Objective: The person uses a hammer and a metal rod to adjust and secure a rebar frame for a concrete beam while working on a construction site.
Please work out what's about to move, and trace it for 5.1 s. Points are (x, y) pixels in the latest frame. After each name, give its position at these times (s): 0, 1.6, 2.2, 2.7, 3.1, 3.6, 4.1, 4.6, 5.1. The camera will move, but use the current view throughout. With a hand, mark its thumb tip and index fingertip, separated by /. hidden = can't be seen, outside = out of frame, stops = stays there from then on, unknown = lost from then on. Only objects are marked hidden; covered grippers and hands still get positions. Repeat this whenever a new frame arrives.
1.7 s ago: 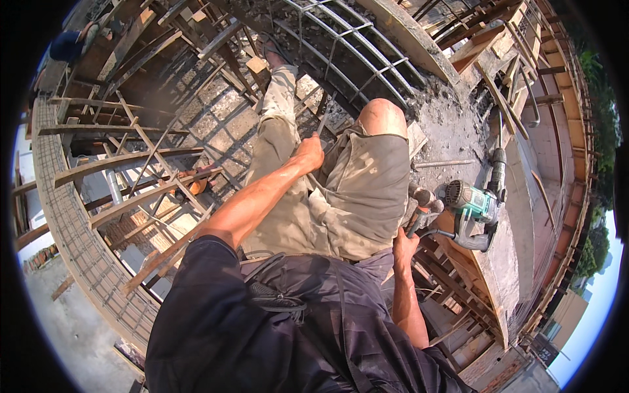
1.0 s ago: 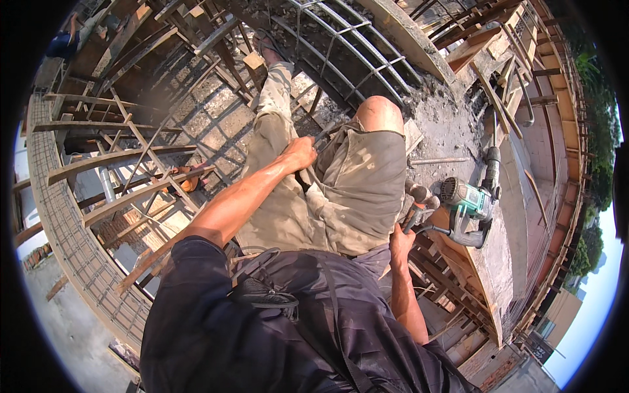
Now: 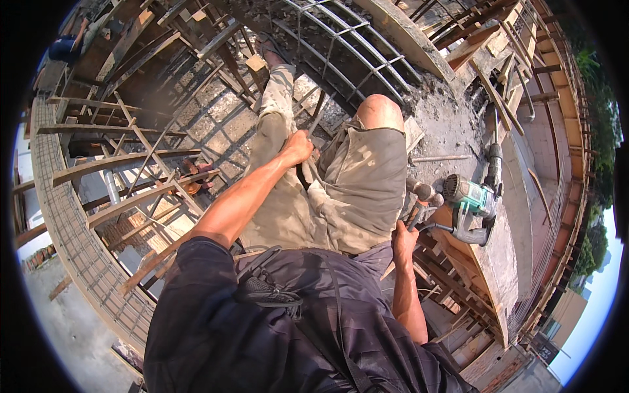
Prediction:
steel chisel rod: (305, 140) (310, 128) (301, 99) (285, 109) (311, 123) (372, 96) (394, 125) (418, 161) (407, 111)
ball-peen hammer with black and orange handle: (416, 211) (417, 213) (419, 216) (418, 214) (418, 213) (418, 210) (446, 214) (457, 229) (447, 229)
left hand: (313, 142)/(311, 138) (311, 132)/(310, 125) (299, 109)/(300, 107) (280, 119)/(281, 109) (305, 130)/(307, 124) (373, 87)/(372, 87) (410, 130)/(406, 129) (436, 177)/(431, 175) (414, 102)/(410, 104)
right hand: (398, 221)/(398, 230) (400, 222)/(402, 231) (402, 222)/(404, 231) (401, 219)/(403, 230) (401, 218)/(404, 230) (405, 219)/(405, 229) (426, 218)/(425, 228) (433, 234)/(431, 239) (423, 234)/(421, 246)

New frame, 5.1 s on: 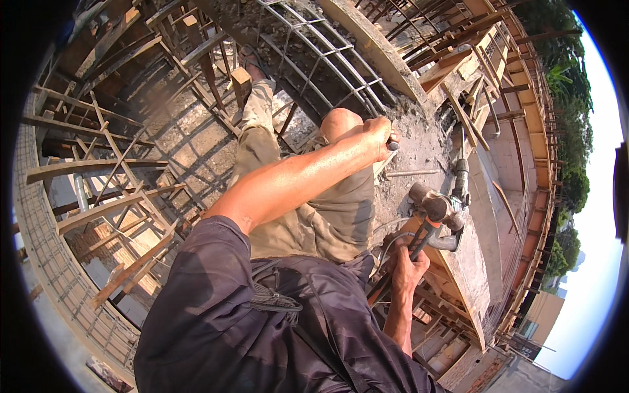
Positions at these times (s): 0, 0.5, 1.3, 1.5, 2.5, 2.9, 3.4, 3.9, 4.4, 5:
steel chisel rod: (383, 130) (393, 136) (375, 117) (382, 124) (390, 127) (388, 127) (396, 128) (392, 129) (386, 128) (387, 127)
ball-peen hammer with black and orange handle: (423, 234) (437, 231) (388, 207) (430, 260) (420, 212) (474, 245) (456, 254) (412, 203) (393, 200) (430, 235)
left hand: (390, 121)/(387, 123) (390, 119)/(394, 123) (381, 110)/(382, 112) (385, 110)/(389, 115) (391, 112)/(398, 119) (389, 111)/(394, 116) (396, 113)/(400, 120) (395, 115)/(400, 121) (394, 119)/(399, 125) (384, 116)/(398, 118)
right hand: (400, 240)/(399, 251) (412, 226)/(409, 232) (378, 213)/(380, 216) (404, 220)/(398, 228) (405, 197)/(403, 203) (451, 210)/(447, 232) (430, 226)/(428, 245) (393, 203)/(393, 214) (382, 209)/(382, 220) (405, 224)/(403, 231)

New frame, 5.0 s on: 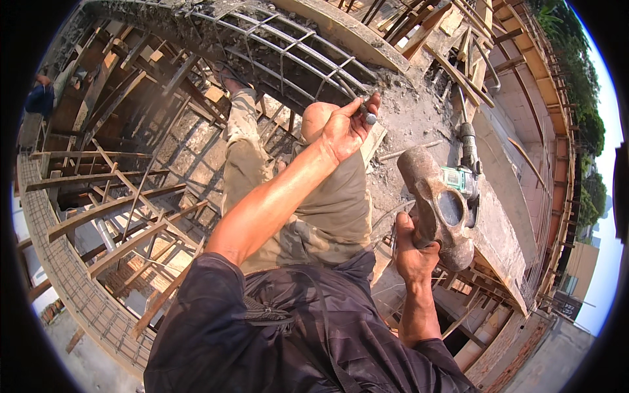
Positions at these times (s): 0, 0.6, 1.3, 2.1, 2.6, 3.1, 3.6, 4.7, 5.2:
steel chisel rod: (363, 108) (371, 109) (362, 131) (355, 166) (369, 146) (386, 147) (389, 142) (390, 142) (395, 138)
ball-peen hammer with black and orange handle: (429, 222) (442, 225) (415, 230) (416, 262) (420, 265) (405, 255) (403, 254) (447, 331) (456, 338)
left hand: (356, 97)/(372, 95) (365, 98)/(375, 98) (371, 132)/(376, 136) (352, 187)/(370, 186) (369, 160)/(383, 163) (392, 151)/(404, 156) (395, 140)/(404, 147) (401, 144)/(410, 156) (405, 140)/(414, 147)
right hand: (398, 214)/(398, 222) (416, 190)/(411, 208) (394, 237)/(397, 232) (390, 261)/(396, 244) (392, 264)/(396, 252) (389, 256)/(393, 250) (388, 253)/(393, 244) (432, 295)/(423, 307) (440, 295)/(431, 302)

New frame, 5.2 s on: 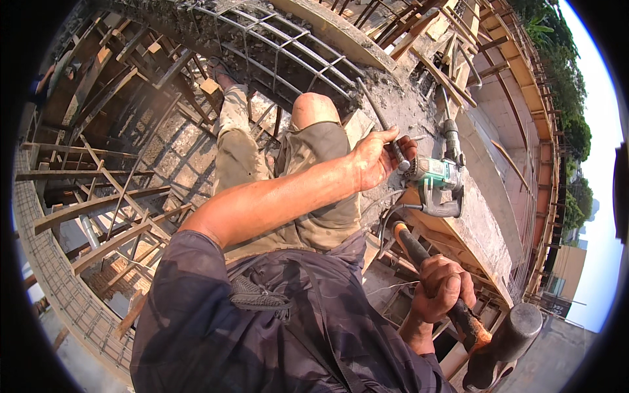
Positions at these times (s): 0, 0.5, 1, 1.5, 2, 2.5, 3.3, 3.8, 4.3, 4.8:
steel chisel rod: (384, 125) (385, 122) (385, 120) (386, 119) (384, 117) (383, 118) (368, 115) (373, 119) stops
ball-peen hammer with black and orange handle: (458, 309) (455, 306) (453, 298) (450, 289) (452, 284) (455, 287) (408, 232) (400, 242) (446, 234) (414, 191)
left hand: (394, 126)/(402, 133) (396, 124)/(404, 132) (398, 123)/(407, 132) (399, 121)/(407, 129) (395, 119)/(403, 128) (392, 119)/(397, 128) (384, 115)/(382, 125) (382, 118)/(384, 121) (376, 109)/(380, 118) (382, 111)/(381, 122)
right hand: (437, 263)/(428, 274) (437, 257)/(428, 276) (449, 262)/(437, 276) (435, 242)/(428, 261) (430, 232)/(425, 252) (440, 237)/(433, 256) (382, 236)/(388, 231) (388, 251)/(388, 262) (420, 212)/(419, 226) (410, 214)/(414, 219)

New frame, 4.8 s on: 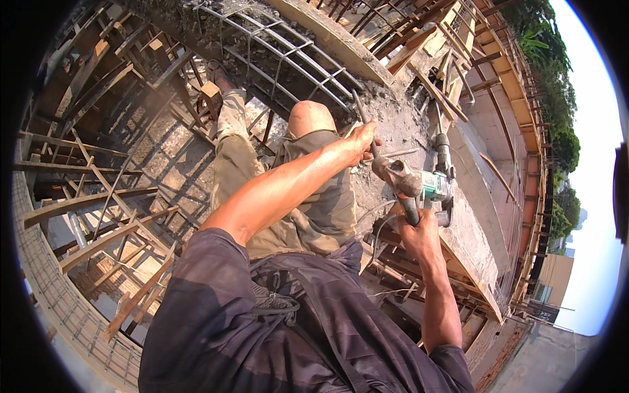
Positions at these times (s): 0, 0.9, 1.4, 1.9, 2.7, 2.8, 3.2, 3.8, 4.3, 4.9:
steel chisel rod: (367, 127) (366, 112) (370, 128) (359, 130) (377, 132) (382, 130) (376, 83) (341, 100) (361, 139) (361, 133)
ball-peen hammer with black and orange handle: (406, 198) (396, 236) (389, 241) (434, 234) (435, 218) (438, 220) (387, 231) (369, 237) stops
left hand: (376, 121)/(374, 131) (369, 99)/(364, 97) (379, 122)/(381, 125) (363, 123)/(367, 129) (380, 115)/(382, 120) (379, 116)/(380, 118) (375, 75)/(374, 77) (344, 94)/(342, 100) (373, 142)/(371, 148) (368, 133)/(369, 138)
right hand: (402, 220)/(406, 225) (384, 253)/(389, 267) (378, 254)/(383, 268) (412, 228)/(412, 246) (412, 223)/(417, 238) (414, 224)/(417, 238) (375, 246)/(377, 252) (359, 249)/(361, 258) stops

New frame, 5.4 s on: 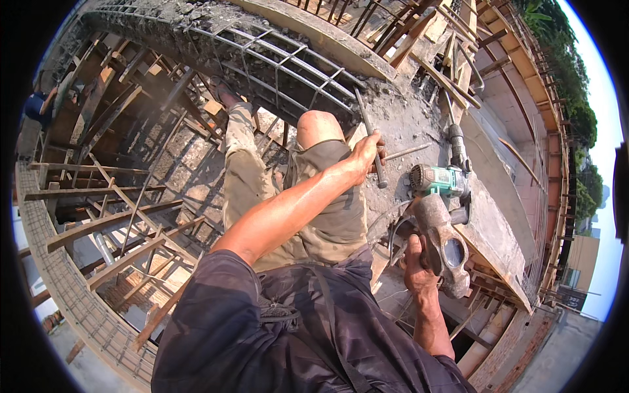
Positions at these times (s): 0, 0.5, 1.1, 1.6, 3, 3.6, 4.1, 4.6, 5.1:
steel chisel rod: (372, 140) (372, 139) (373, 141) (314, 115) (330, 53) (375, 35) (395, 38) (388, 40) (375, 30)
ball-peen hammer with black and orange handle: (432, 253) (417, 243) (407, 239) (393, 254) (381, 247) (382, 236) (383, 232) (535, 94) (497, 52)
left hand: (376, 132)/(382, 145) (379, 130)/(381, 142) (384, 135)/(384, 139) (321, 107)/(327, 114) (333, 51)/(345, 50) (385, 38)/(379, 35) (408, 42)/(398, 34) (400, 45)/(392, 40) (388, 37)/(381, 27)
right hand: (406, 242)/(409, 247) (396, 245)/(398, 243) (395, 250)/(402, 263) (384, 269)/(389, 279) (371, 258)/(374, 267) (374, 237)/(375, 243) (377, 232)/(378, 237) (490, 77)/(488, 101) (472, 62)/(466, 83)

